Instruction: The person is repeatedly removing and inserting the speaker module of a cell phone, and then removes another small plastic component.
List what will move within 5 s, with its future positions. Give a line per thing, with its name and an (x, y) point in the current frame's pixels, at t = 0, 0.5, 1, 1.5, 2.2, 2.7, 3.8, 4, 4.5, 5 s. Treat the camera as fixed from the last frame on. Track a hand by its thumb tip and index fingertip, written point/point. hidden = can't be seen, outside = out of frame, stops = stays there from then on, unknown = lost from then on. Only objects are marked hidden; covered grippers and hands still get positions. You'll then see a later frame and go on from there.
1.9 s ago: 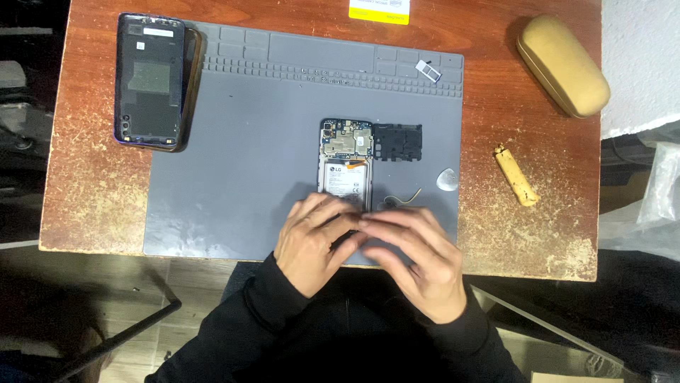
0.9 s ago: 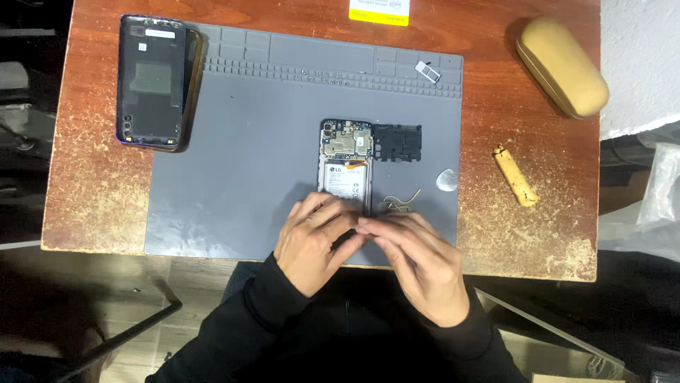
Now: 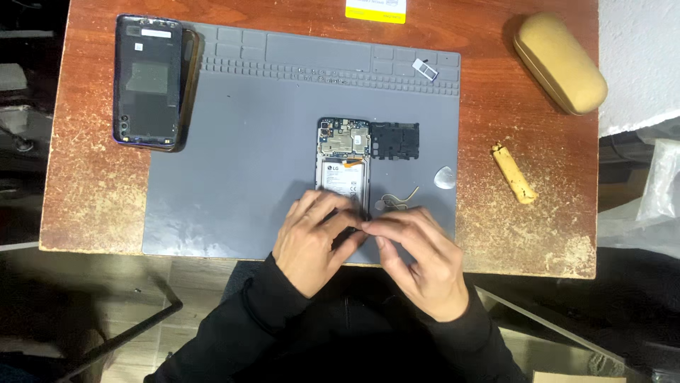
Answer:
small black screwdriver: hidden hidden hidden hidden (408, 207) (429, 184) (422, 150) stops
SIM eject pin with rubber band: (394, 201) (394, 201) (394, 201) (394, 201) (394, 201) (394, 201) (394, 201) (394, 201) (388, 208) (381, 209)
left hand: (364, 230)/(359, 226) (363, 227)/(353, 223) (353, 227)/(353, 220) (363, 213)/(357, 214) (310, 85)/(304, 93) (304, 75)/(302, 79) (327, 221)/(327, 211) (327, 223)/(327, 212) (332, 221)/(331, 212) (335, 235)/(332, 215)
right hand: (380, 236)/(369, 228) (376, 237)/(365, 223) (368, 243)/(365, 223) (383, 229)/(378, 218) (420, 207)/(419, 197) (430, 182)/(439, 173) (471, 185)/(470, 179) (460, 193)/(456, 187) (386, 218)/(383, 202) (383, 208)/(386, 206)

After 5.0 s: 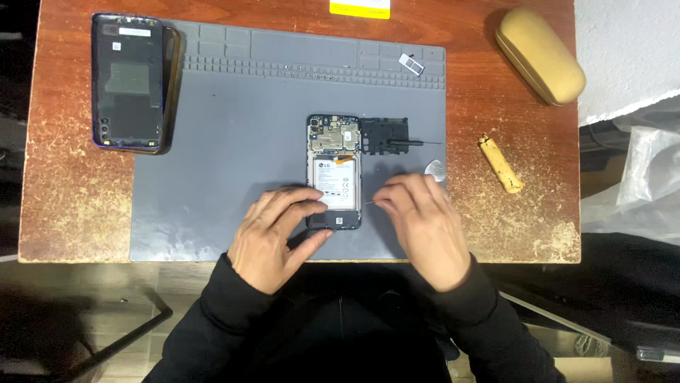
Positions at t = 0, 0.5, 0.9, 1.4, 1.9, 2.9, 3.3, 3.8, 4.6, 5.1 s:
SIM eject pin with rubber band: (374, 202) (365, 229) (358, 231) (358, 232) (357, 234) (389, 221) (410, 218) (410, 214) (410, 209) (410, 209)
black plastic speaker module: (336, 219) (336, 219) (336, 219) (336, 219) (336, 219) (280, 199) (288, 218) (284, 212) (276, 207) (276, 207)
left hand: (329, 230)/(325, 211) (329, 228)/(323, 203) (327, 228)/(323, 202) (326, 227)/(322, 204) (327, 231)/(323, 205) (288, 220)/(277, 224) (290, 228)/(298, 204) (294, 227)/(281, 211) (301, 260)/(291, 233) (300, 278)/(299, 262)
right hand: (375, 201)/(378, 200) (360, 238)/(361, 233) (353, 236)/(355, 232) (352, 238)/(351, 234) (351, 235)/(351, 231) (396, 217)/(395, 214) (426, 212)/(423, 207) (403, 199)/(401, 197) (400, 232)/(403, 217) (370, 290)/(353, 274)

